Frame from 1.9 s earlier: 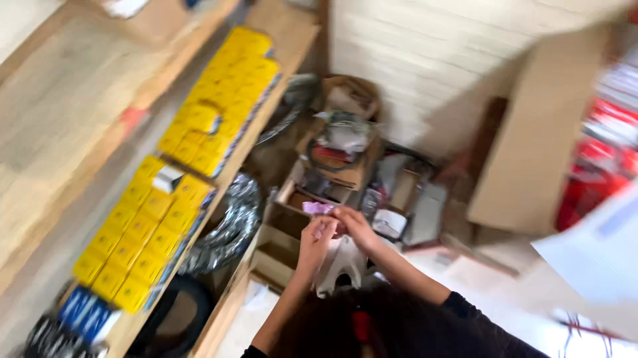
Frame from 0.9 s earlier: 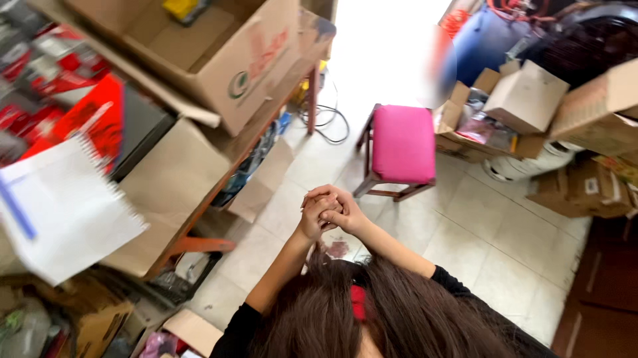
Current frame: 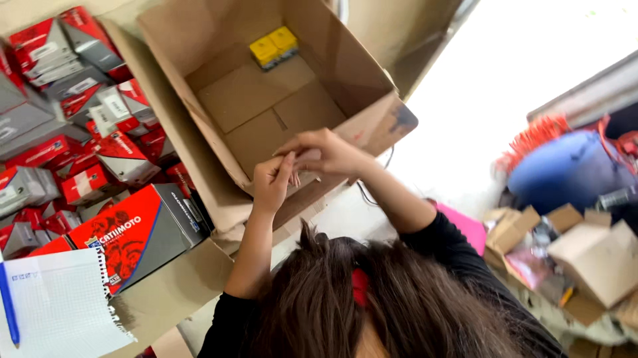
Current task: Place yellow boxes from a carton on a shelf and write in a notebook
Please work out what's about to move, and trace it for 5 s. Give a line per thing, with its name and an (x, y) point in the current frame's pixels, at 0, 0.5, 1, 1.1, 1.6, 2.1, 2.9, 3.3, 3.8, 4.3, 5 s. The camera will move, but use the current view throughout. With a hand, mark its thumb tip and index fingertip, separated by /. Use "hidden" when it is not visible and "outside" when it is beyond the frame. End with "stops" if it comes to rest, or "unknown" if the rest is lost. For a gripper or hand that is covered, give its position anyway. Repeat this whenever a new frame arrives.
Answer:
small yellow box: (264, 53) (268, 38) (272, 52) (274, 59) (251, 117) outside outside outside outside outside outside
left hand: (295, 156)/(296, 185) (255, 108)/(268, 129) (242, 112)/(256, 126) (241, 113)/(255, 127) (261, 243)/(277, 251) outside outside outside outside outside outside
right hand: (291, 167)/(276, 146) (261, 51)/(262, 40) (276, 64)/(262, 45) (277, 71)/(260, 50) (276, 108)/(217, 124) outside outside outside outside outside outside

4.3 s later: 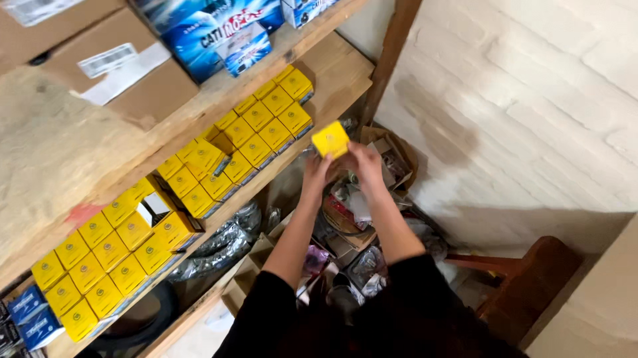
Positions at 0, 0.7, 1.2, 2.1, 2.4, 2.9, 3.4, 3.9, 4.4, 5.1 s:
small yellow box: (331, 140) (316, 105) (314, 95) stops
left hand: (334, 152)/(321, 150) (292, 209)/(305, 214) (270, 243)/(280, 239) outside outside outside outside outside outside outside
right hand: (348, 142)/(345, 145) (326, 99)/(328, 103) (303, 202)/(302, 197) outside outside outside outside outside outside outside

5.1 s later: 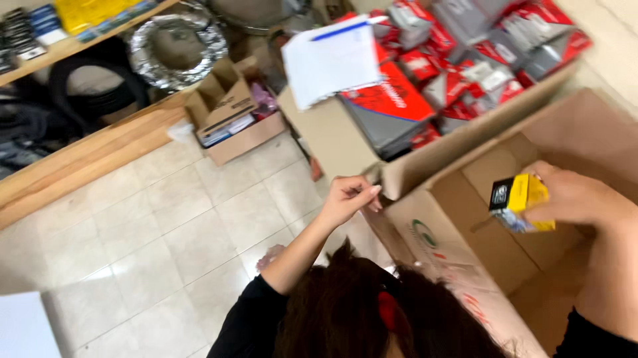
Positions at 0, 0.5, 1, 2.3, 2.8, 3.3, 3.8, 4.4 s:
small yellow box: (522, 203) (221, 216) (136, 177) outside outside outside outside outside
left hand: (378, 190)/(374, 203) (214, 221)/(218, 201) (128, 184)/(133, 182) outside outside outside outside outside
right hand: (527, 220)/(525, 182) (240, 234)/(197, 212) (149, 198)/(133, 157) outside outside outside outside outside

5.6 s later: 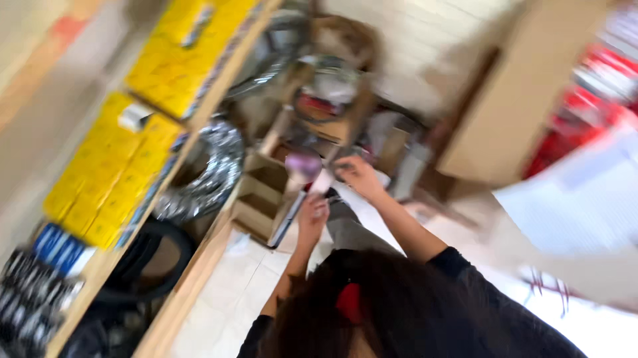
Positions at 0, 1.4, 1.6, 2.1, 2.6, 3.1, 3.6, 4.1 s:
white notebook sheet: (576, 194) (565, 181) (566, 175) (561, 186) (575, 182) stops
left hand: (319, 203)/(315, 192) (619, 216)/(621, 183) outside/(623, 187) (613, 196)/(621, 162) (599, 171)/(611, 160) (597, 164)/(616, 159) (590, 162)/(612, 163) (587, 162)/(608, 163)
right hand: (341, 171)/(340, 162) outside outside outside outside outside stops

